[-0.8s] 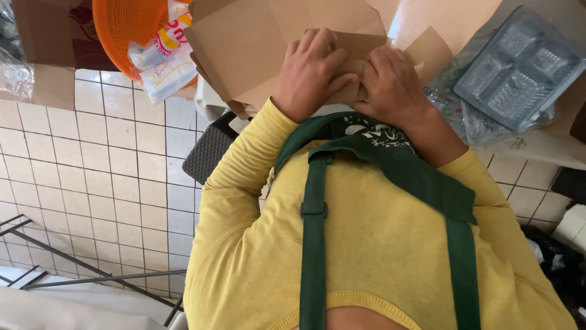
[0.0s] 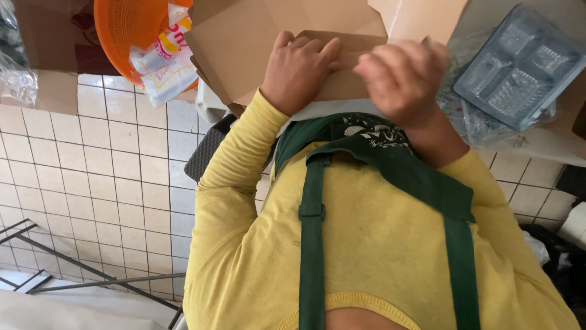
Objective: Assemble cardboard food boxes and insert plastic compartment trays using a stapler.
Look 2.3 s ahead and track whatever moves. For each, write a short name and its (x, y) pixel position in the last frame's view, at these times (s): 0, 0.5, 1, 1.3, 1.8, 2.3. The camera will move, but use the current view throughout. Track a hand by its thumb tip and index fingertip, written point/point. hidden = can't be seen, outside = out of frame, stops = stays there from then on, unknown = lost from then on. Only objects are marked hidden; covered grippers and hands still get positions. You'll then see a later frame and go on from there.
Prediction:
brown cardboard food box: (353, 66) (364, 65) (362, 61) (365, 60) (371, 64) (366, 68)
yellow stapler: hidden (413, 90) (413, 90) (413, 90) (496, 76) (427, 50)
left hand: (338, 63)/(336, 48) (356, 75)/(355, 67) (365, 82)/(364, 77) (361, 72)/(367, 37) (374, 86)/(384, 62) (388, 100)/(397, 84)
right hand: (363, 64)/(370, 60) (407, 59)/(425, 39) (394, 55)/(395, 54) (437, 62)/(432, 54) (486, 75)/(488, 58) (419, 32)/(419, 39)

